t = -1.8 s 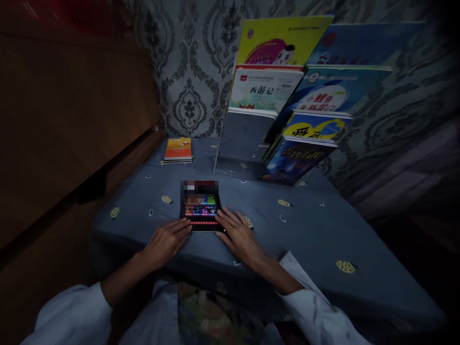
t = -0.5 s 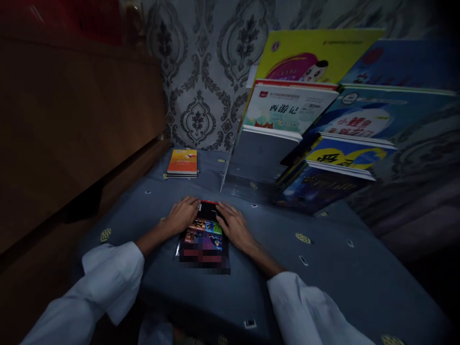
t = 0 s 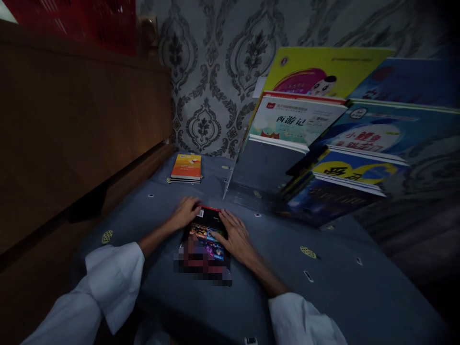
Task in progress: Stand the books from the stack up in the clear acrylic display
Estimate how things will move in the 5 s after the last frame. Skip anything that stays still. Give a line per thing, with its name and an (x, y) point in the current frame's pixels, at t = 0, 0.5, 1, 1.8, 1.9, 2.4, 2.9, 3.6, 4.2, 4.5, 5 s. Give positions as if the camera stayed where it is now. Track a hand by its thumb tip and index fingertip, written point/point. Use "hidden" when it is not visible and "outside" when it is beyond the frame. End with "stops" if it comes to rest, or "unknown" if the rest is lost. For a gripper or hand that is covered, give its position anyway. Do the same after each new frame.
right hand: (212, 232)/(216, 213) (215, 230)/(219, 213) (228, 225)/(226, 214) (238, 223)/(230, 215) (239, 222)/(231, 214) (246, 224)/(239, 216) (241, 223)/(236, 216) (230, 227)/(220, 220) (240, 276)/(228, 264) (239, 277)/(229, 266) (228, 266)/(219, 257)

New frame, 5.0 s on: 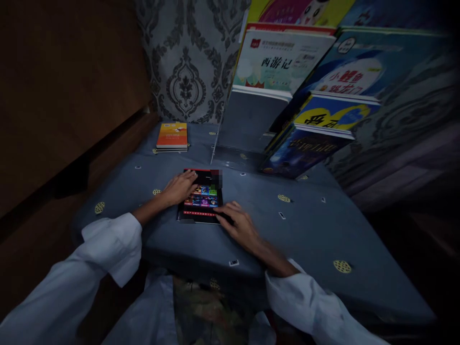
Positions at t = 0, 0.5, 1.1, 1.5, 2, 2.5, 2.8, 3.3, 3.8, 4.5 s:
black paperback book: (201, 195) (201, 194) (207, 193) (209, 186) (220, 177) (270, 91) (266, 96) (260, 107) (251, 120) (253, 119)
left hand: (196, 186)/(199, 178) (191, 177)/(193, 168) (199, 173)/(196, 171) (197, 157)/(196, 162) (204, 167)/(208, 160) (236, 101)/(239, 85) (236, 100)/(240, 93) (235, 109)/(237, 103) (230, 110)/(229, 91) (231, 107)/(232, 105)
right hand: (216, 215)/(209, 210) (204, 183)/(206, 172) (212, 180)/(216, 171) (228, 181)/(220, 176) (237, 196)/(228, 185) (278, 118)/(274, 117) (273, 118)/(271, 122) (271, 125)/(271, 128) (269, 126)/(268, 123) (266, 125)/(265, 120)

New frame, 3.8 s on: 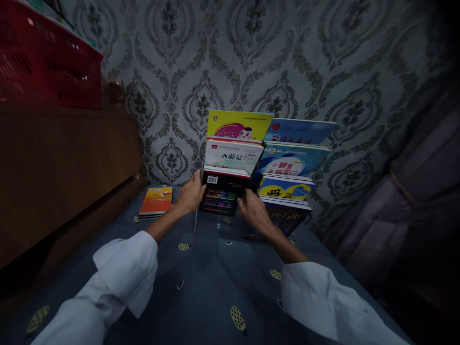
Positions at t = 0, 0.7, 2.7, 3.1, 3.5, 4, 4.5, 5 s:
orange and yellow paperback book: (156, 200) (156, 200) (160, 201) (162, 202) (164, 203) (163, 208) (162, 250) (168, 275)
left hand: (204, 186)/(202, 172) (205, 183)/(205, 181) (157, 207)/(149, 201) unknown
right hand: (239, 198)/(237, 195) (236, 198)/(235, 192) (201, 267)/(198, 250) (199, 267)/(195, 253) (174, 221)/(173, 216) (169, 214)/(171, 214) (173, 261)/(177, 252) (193, 282)/(188, 271)

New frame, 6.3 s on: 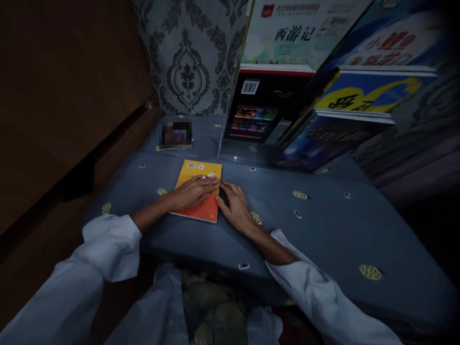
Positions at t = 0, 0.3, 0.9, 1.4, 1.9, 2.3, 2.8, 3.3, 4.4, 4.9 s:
left hand: (209, 194)/(222, 187) (204, 211)/(217, 205) (178, 226)/(191, 214) (173, 222)/(183, 209) (175, 205)/(179, 195) (191, 186)/(189, 183) (224, 193)/(230, 185) (222, 214)/(226, 199) (221, 206)/(223, 199) (183, 195)/(181, 182)
right hand: (216, 196)/(215, 184) (220, 196)/(216, 184) (194, 226)/(182, 211) (205, 193)/(199, 183) (220, 188)/(220, 178) (223, 208)/(221, 196) (223, 209)/(226, 194) (229, 215)/(229, 188) (231, 212)/(223, 205) (220, 184)/(216, 174)

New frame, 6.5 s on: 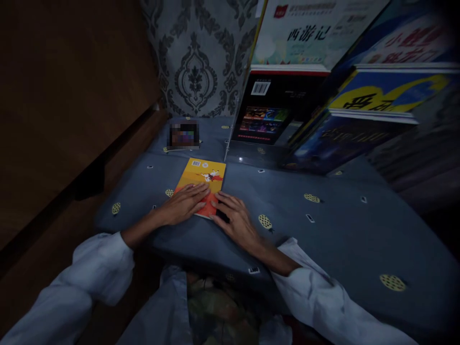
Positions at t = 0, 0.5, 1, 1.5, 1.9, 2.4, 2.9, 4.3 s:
orange and yellow paperback book: (200, 187) (202, 188) (204, 190) (203, 191) (205, 190) (203, 188) (203, 190) (207, 198)
left hand: (203, 204)/(211, 192) (198, 175)/(195, 164) (197, 174)/(199, 165) (199, 176)/(199, 165) (204, 201)/(205, 182) (203, 197)/(202, 181) (194, 177)/(191, 172) (189, 189)/(194, 179)
right hand: (211, 214)/(207, 204) (216, 201)/(213, 187) (199, 178)/(196, 168) (211, 178)/(215, 166) (212, 177)/(214, 165) (207, 209)/(211, 189) (209, 211)/(218, 187) (219, 199)/(209, 196)

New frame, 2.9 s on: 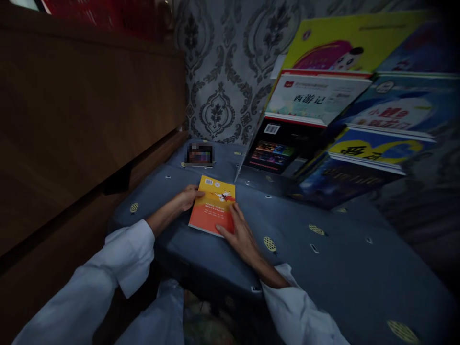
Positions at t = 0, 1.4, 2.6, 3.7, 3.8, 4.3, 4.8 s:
orange and yellow paperback book: (213, 204) (217, 213) stops
left hand: (208, 191)/(205, 186) (201, 201)/(207, 193) (217, 209)/(222, 198) (212, 256)/(219, 229) (210, 253)/(215, 227) (208, 247)/(213, 222) (214, 207)/(212, 192)
right hand: (218, 225)/(228, 204) (228, 215)/(219, 210) (227, 212)/(225, 197) (230, 255)/(220, 233) (221, 256)/(211, 235) (229, 261)/(228, 235) (223, 211)/(221, 199)

